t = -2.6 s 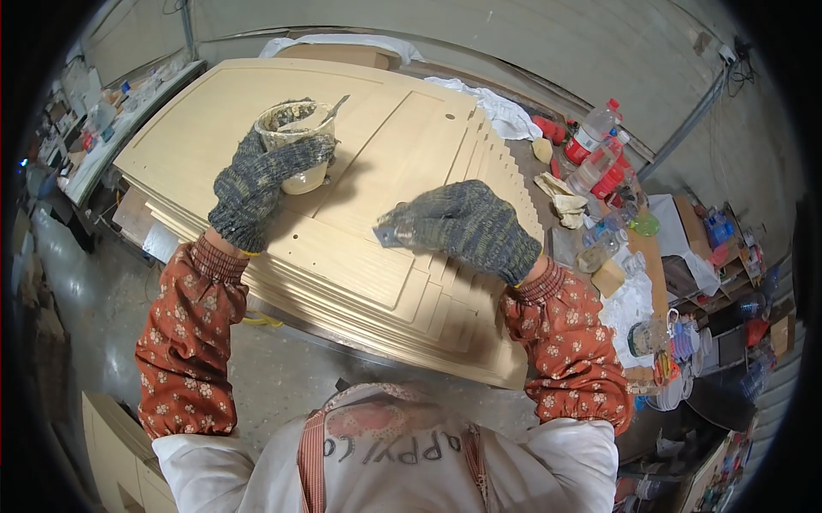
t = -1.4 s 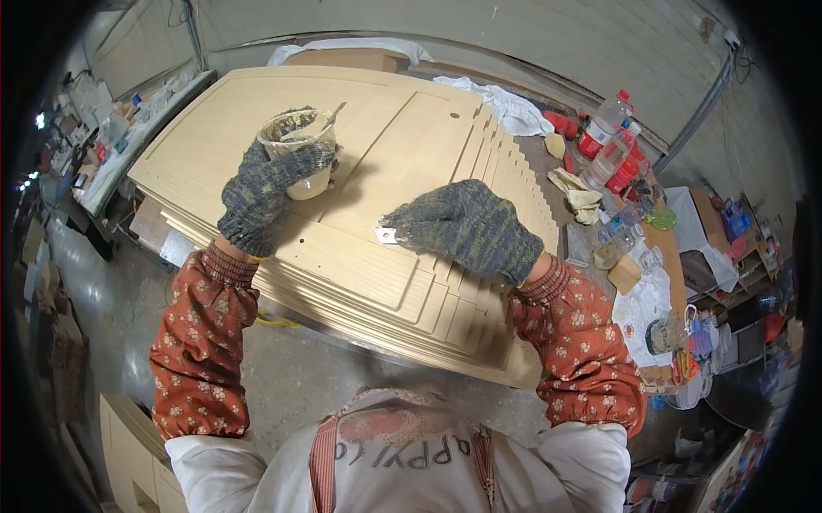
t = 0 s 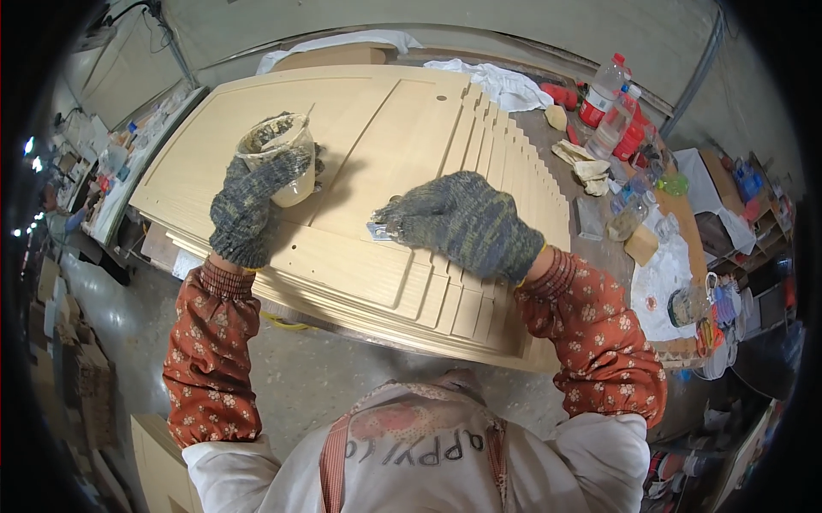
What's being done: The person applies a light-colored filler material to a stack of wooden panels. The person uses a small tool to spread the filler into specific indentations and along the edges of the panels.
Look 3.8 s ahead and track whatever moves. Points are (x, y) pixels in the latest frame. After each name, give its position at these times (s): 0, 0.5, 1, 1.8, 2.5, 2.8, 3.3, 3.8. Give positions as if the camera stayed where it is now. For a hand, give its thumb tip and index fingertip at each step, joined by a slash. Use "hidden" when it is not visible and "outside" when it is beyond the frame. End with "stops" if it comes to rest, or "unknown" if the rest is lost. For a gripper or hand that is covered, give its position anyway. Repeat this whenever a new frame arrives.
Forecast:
small metal scraper blade: (379, 231) (373, 233) (377, 239) (389, 232) (400, 227) (396, 234) (393, 229) (391, 229)
left hand: (288, 160)/(298, 133) (279, 165)/(289, 134) (286, 171)/(291, 133) (285, 167)/(294, 135) (307, 162)/(312, 132) (306, 169)/(305, 133) stops
right hand: (404, 240)/(389, 224) (405, 236)/(380, 224) (401, 238)/(375, 234) (414, 247)/(398, 231) (420, 243)/(404, 227) (417, 243)/(402, 231) (409, 243)/(399, 228) (409, 238)/(396, 224)

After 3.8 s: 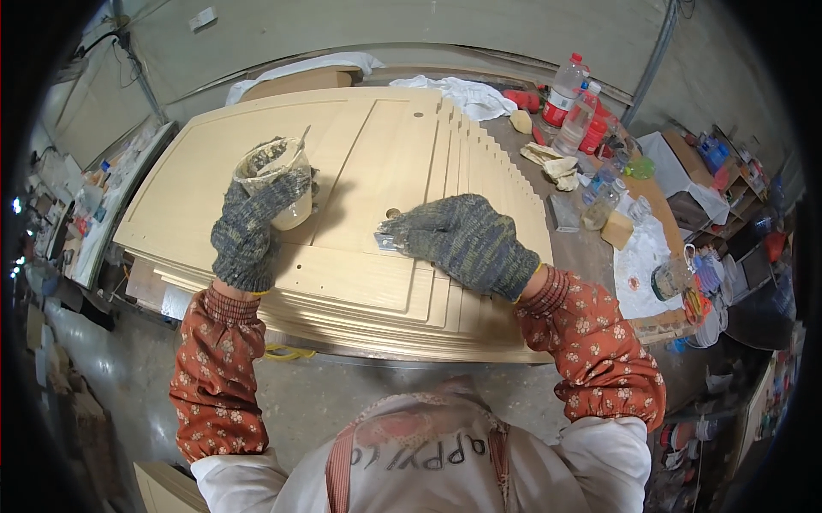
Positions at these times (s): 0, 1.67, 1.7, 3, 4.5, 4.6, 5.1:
plastic cup of beige filler: (276, 181) (264, 180) (262, 179) (359, 200) (347, 421) (351, 435) (492, 394)
small metal scraper blade: (385, 241) (366, 244) (365, 244) (456, 204) hidden hidden hidden
narrow filler-coated spatula: (301, 144) (280, 146) (279, 145) (398, 191) (365, 418) (368, 429) (503, 377)
left hand: (297, 194)/(293, 161) (265, 184)/(274, 161) (262, 185)/(272, 161) (408, 231)/(356, 170) (383, 427)/(340, 405) (382, 432)/(342, 417) (521, 383)/(466, 378)
right hand: (404, 247)/(389, 236) (393, 242)/(371, 233) (393, 240)/(371, 235) (463, 202)/(446, 189) (564, 301)/(563, 284) (565, 294)/(563, 279) (589, 269)/(585, 254)

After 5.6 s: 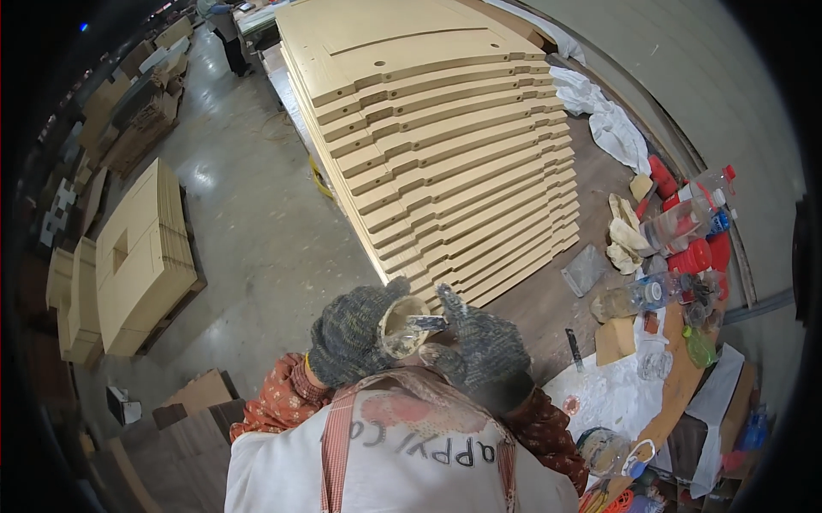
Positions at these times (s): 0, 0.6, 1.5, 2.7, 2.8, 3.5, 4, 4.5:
plastic cup of beige filler: (408, 330) (408, 325) (325, 224) (309, 240) (310, 240) (307, 241) (307, 245) hidden
narrow filler-coated spatula: (426, 322) (421, 257) (411, 143) (399, 111) (394, 109) (399, 120) (394, 127) (393, 142)
left hand: (410, 336)/(405, 292) (412, 342)/(409, 277) (345, 244)/(320, 190) (335, 249)/(299, 213) (336, 249)/(301, 213) (335, 256)/(300, 218) (334, 257)/(298, 221) unknown
right hand: (437, 346)/(449, 293) (421, 352)/(419, 324) (432, 153)/(426, 146) (423, 129)/(419, 108) (420, 124)/(417, 103) (422, 137)/(418, 115) (418, 148)/(413, 124) (419, 162)/(412, 139)

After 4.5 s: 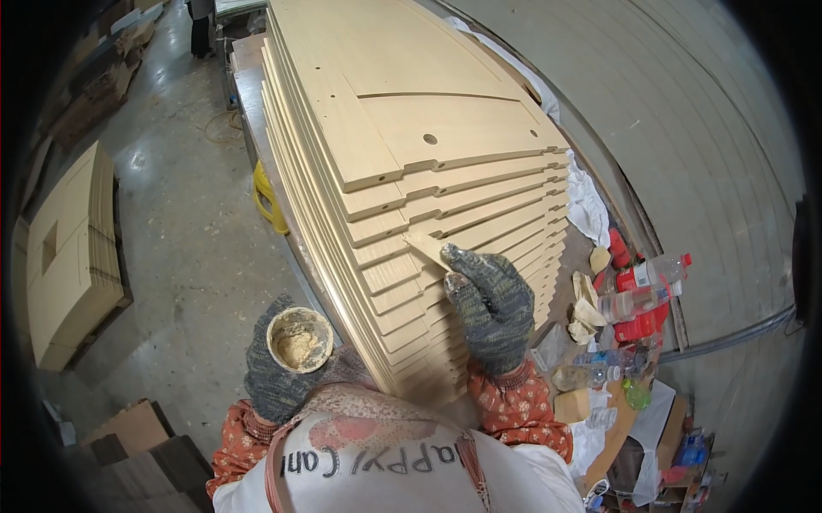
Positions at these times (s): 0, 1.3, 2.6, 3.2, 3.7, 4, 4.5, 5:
narrow filler-coated spatula: (429, 249) (443, 242) (445, 204) (433, 220) (447, 289) (440, 296) (438, 300) (437, 304)
right hand: (456, 279)/(456, 253) (475, 272)/(473, 245) (480, 230)/(478, 202) (471, 253)/(467, 221) (468, 303)/(478, 282) (459, 318)/(464, 301) (457, 322)/(458, 309) (451, 333)/(455, 316)

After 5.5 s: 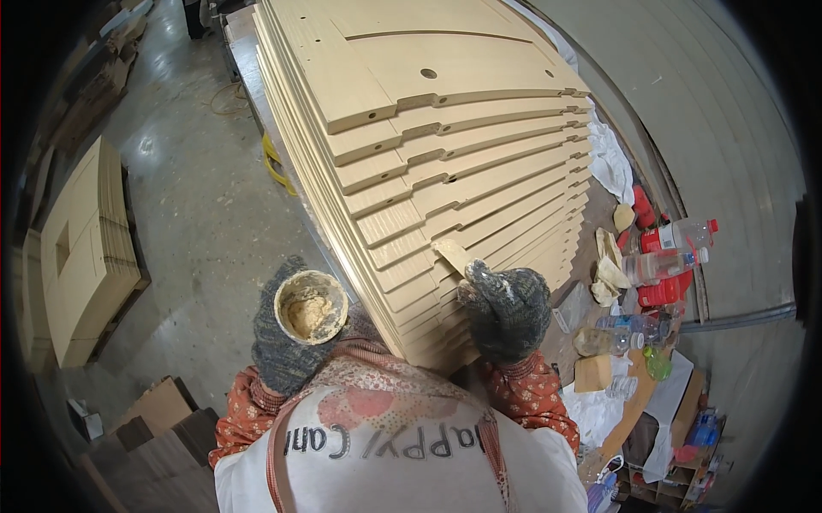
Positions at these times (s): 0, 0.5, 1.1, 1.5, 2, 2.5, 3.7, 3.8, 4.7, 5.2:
narrow filler-coated spatula: (453, 255) (449, 249) (482, 221) (481, 225) (484, 218) (471, 224) (457, 245) (448, 242) (468, 277) (448, 275)
left hand: (342, 326)/(297, 272) (344, 328)/(298, 273) (347, 330)/(293, 270) (345, 326)/(293, 273) (343, 324)/(296, 272) (340, 324)/(295, 273) (338, 329)/(294, 273) (340, 328)/(294, 274) (335, 333)/(298, 277) (331, 343)/(299, 285)
right hand: (464, 290)/(471, 268) (464, 284)/(466, 268) (491, 251)/(496, 239) (489, 252)/(499, 237) (492, 249)/(499, 237) (484, 254)/(490, 239) (479, 271)/(481, 251) (475, 274)/(475, 253) (486, 297)/(491, 285) (461, 313)/(469, 295)

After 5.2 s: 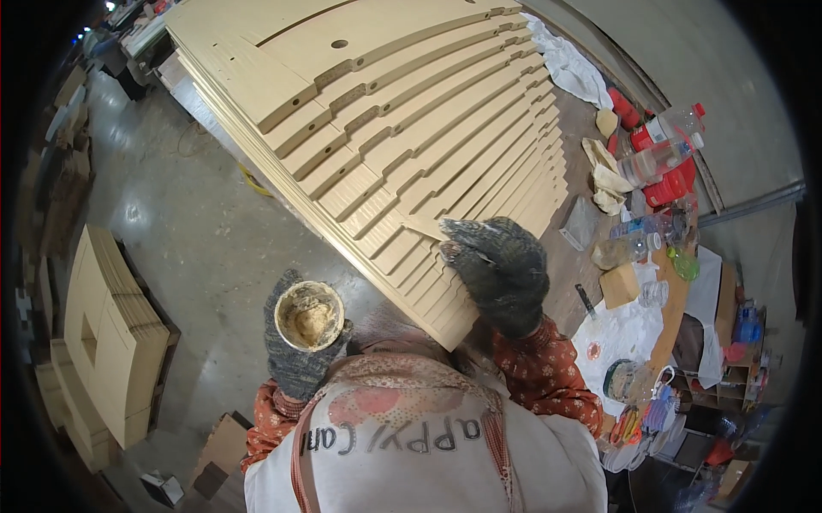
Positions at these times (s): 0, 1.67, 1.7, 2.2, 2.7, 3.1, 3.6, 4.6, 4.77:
plastic cup of beige filler: (310, 315) (359, 328) (360, 329) (346, 327) (325, 327) (333, 328) (326, 349) stops
small metal scraper blade: hidden hidden hidden hidden hidden (477, 277) (475, 280) (489, 292) (495, 308)
narrow filler-coated spatula: (425, 227) (383, 325) (385, 325) (408, 267) (420, 252) (433, 222) (431, 228) (482, 239) (470, 261)
left hand: (343, 329)/(295, 283) (386, 338)/(338, 294) (387, 337)/(337, 295) (383, 342)/(318, 294) (366, 341)/(306, 293) (370, 363)/(323, 294) (353, 379)/(327, 302) (355, 376)/(343, 307) (350, 372)/(332, 308)
right hand: (451, 261)/(451, 241) (432, 321)/(411, 307) (433, 322)/(411, 308) (445, 290)/(426, 278) (456, 279)/(435, 271) (471, 258)/(450, 239) (461, 266)/(445, 254) (495, 276)/(490, 255) (494, 289)/(488, 271)

